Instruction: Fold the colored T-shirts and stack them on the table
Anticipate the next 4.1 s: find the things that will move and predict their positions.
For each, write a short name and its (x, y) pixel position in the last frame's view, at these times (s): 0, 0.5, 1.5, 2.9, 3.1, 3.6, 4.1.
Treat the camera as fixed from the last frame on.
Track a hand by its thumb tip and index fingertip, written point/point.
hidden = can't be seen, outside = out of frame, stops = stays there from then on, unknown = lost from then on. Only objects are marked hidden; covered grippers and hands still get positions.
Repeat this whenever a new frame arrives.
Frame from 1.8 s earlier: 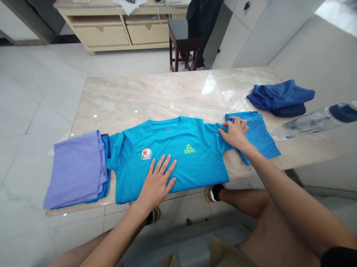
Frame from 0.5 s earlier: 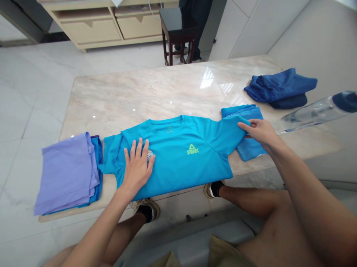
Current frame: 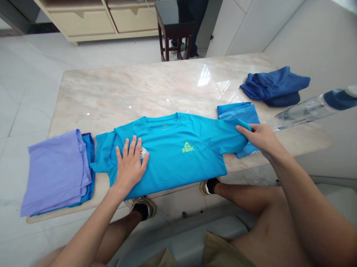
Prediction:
left hand: (148, 153)/(141, 138) (147, 153)/(142, 139) (99, 154)/(88, 148) (159, 161)/(154, 157) (166, 160)/(162, 157) (165, 155)/(165, 156) (128, 134)/(124, 131)
right hand: (235, 127)/(243, 134) (192, 135)/(192, 139) (180, 151)/(175, 136) (191, 146)/(191, 145) (179, 161)/(183, 158) (181, 161)/(184, 160) (207, 120)/(207, 118)

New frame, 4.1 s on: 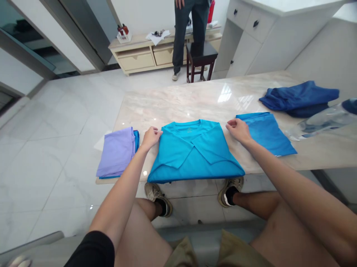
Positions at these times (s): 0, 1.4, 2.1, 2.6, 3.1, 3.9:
turquoise T-shirt with logos: (194, 152) (188, 119) (190, 151) (189, 151) (191, 152) (190, 146)
left hand: (162, 132)/(159, 131) (151, 84)/(145, 91) (154, 163)/(152, 167) (159, 163)/(153, 168) (156, 169)/(150, 170) (167, 138)/(165, 128)
right hand: (226, 125)/(226, 124) (217, 81)/(220, 79) (231, 156)/(232, 157) (230, 156)/(232, 160) (236, 162)/(238, 163) (210, 137)/(211, 126)

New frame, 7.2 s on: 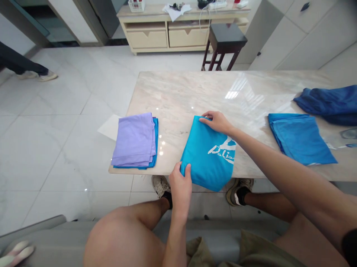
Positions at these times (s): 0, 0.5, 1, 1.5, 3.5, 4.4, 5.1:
turquoise T-shirt with logos: (209, 152) (207, 153) (209, 154) (209, 154) (211, 149) (232, 124) (245, 154)
left hand: (187, 164)/(186, 164) (176, 166)/(173, 164) (194, 158)/(194, 144) (209, 136)/(208, 125) (198, 132)/(190, 142) (206, 113)/(194, 116) (207, 116)/(192, 128)
right hand: (200, 118)/(201, 118) (206, 115)/(204, 116) (213, 145)/(216, 131) (217, 138)/(221, 126) (226, 145)/(229, 152) (254, 119)/(251, 119) (277, 123)/(270, 129)

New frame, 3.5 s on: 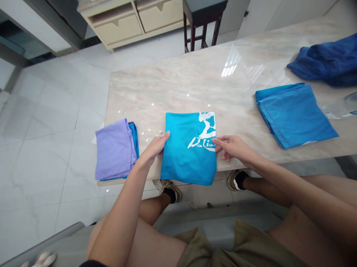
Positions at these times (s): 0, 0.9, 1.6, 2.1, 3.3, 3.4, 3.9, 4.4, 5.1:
turquoise T-shirt with logos: (189, 148) (190, 121) (203, 150) (199, 143) (197, 139) stops
left hand: (174, 131)/(170, 142) (158, 118)/(156, 120) (157, 123)/(154, 134) (170, 131)/(166, 134) (180, 145)/(174, 147) (178, 148)/(173, 150) (189, 157)/(187, 151) (184, 155)/(186, 158) (190, 134)/(196, 126)
right hand: (207, 139)/(212, 146) (221, 111)/(222, 110) (242, 115)/(241, 118) (215, 121)/(221, 122) (213, 143)/(221, 147) (213, 147)/(222, 151) (216, 143)/(216, 142) (209, 155)/(208, 159) (200, 135)/(191, 126)

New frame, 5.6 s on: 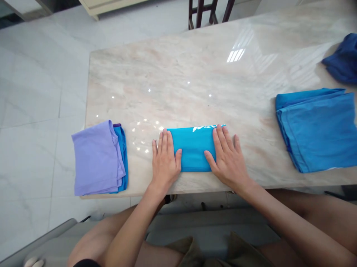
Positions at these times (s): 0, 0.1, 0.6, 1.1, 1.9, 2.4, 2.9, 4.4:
turquoise T-shirt with logos: (196, 148) (196, 148) (198, 149) (204, 159) (200, 154) (203, 183) (212, 247) (221, 171)
left hand: (179, 149)/(171, 130) (176, 151)/(168, 132) (146, 150)/(147, 140) (171, 174)/(173, 157) outside/(84, 257) outside outside/(176, 236) (195, 174)/(193, 169)
right hand: (206, 152)/(214, 127) (214, 149)/(222, 125) (215, 138)/(214, 126) (216, 154)/(224, 153) (201, 146)/(211, 151) unknown

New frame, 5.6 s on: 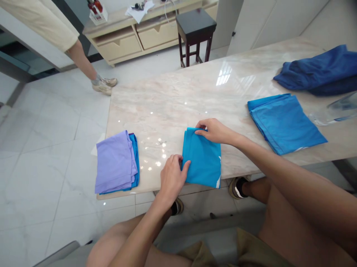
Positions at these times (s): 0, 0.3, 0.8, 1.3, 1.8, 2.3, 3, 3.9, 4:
turquoise T-shirt with logos: (202, 157) (199, 157) (204, 156) (202, 157) (204, 156) (204, 156) (204, 158) (322, 150) outside
left hand: (188, 161)/(184, 162) (188, 162)/(183, 164) (188, 155)/(187, 158) (182, 154)/(183, 157) (199, 163)/(198, 147) (185, 170)/(188, 159) (179, 174)/(178, 171) (178, 166)/(177, 162) (179, 164)/(177, 161)
right hand: (195, 132)/(195, 133) (190, 131)/(190, 132) (210, 122)/(208, 121) (203, 145)/(196, 139) (195, 148)/(186, 138) (222, 131)/(218, 123) (212, 154)/(216, 158) (329, 129)/(317, 129) outside/(346, 119)

